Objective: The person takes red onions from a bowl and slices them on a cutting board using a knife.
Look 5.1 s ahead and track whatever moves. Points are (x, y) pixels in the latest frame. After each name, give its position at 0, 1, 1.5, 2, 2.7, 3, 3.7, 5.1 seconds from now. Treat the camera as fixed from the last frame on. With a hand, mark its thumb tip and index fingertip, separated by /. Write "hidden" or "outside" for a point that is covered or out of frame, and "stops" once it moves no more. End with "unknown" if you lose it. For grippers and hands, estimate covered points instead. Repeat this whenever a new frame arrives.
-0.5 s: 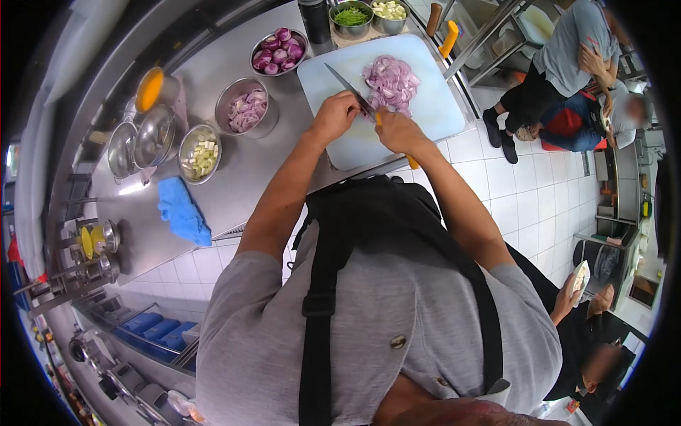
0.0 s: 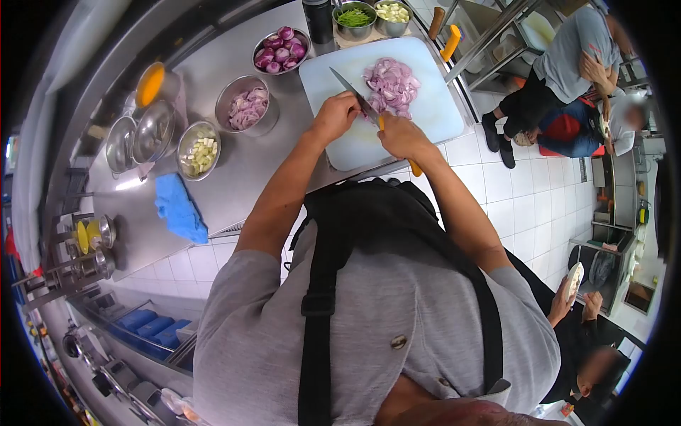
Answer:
yellow-handled knife: (372, 113) (369, 114) (376, 115) (372, 115) (370, 114) (377, 119) (387, 103) (380, 115)
red onion piece: (362, 111) (362, 111) (361, 111) (359, 109) (324, 94) hidden hidden hidden
peeled red onion: hidden hidden hidden hidden hidden hidden (283, 50) (361, 109)
left hand: (356, 112)/(355, 110) (356, 112)/(356, 110) (356, 111)/(356, 109) (356, 110)/(356, 108) (333, 92)/(332, 88) (269, 66)/(267, 65) (296, 56)/(279, 56) (358, 111)/(358, 107)
right hand: (379, 130)/(383, 121) (376, 134)/(382, 126) (383, 135)/(390, 131) (378, 132)/(385, 129) (375, 133)/(383, 124) (384, 138)/(392, 130) (396, 125)/(403, 117) (392, 138)/(398, 126)

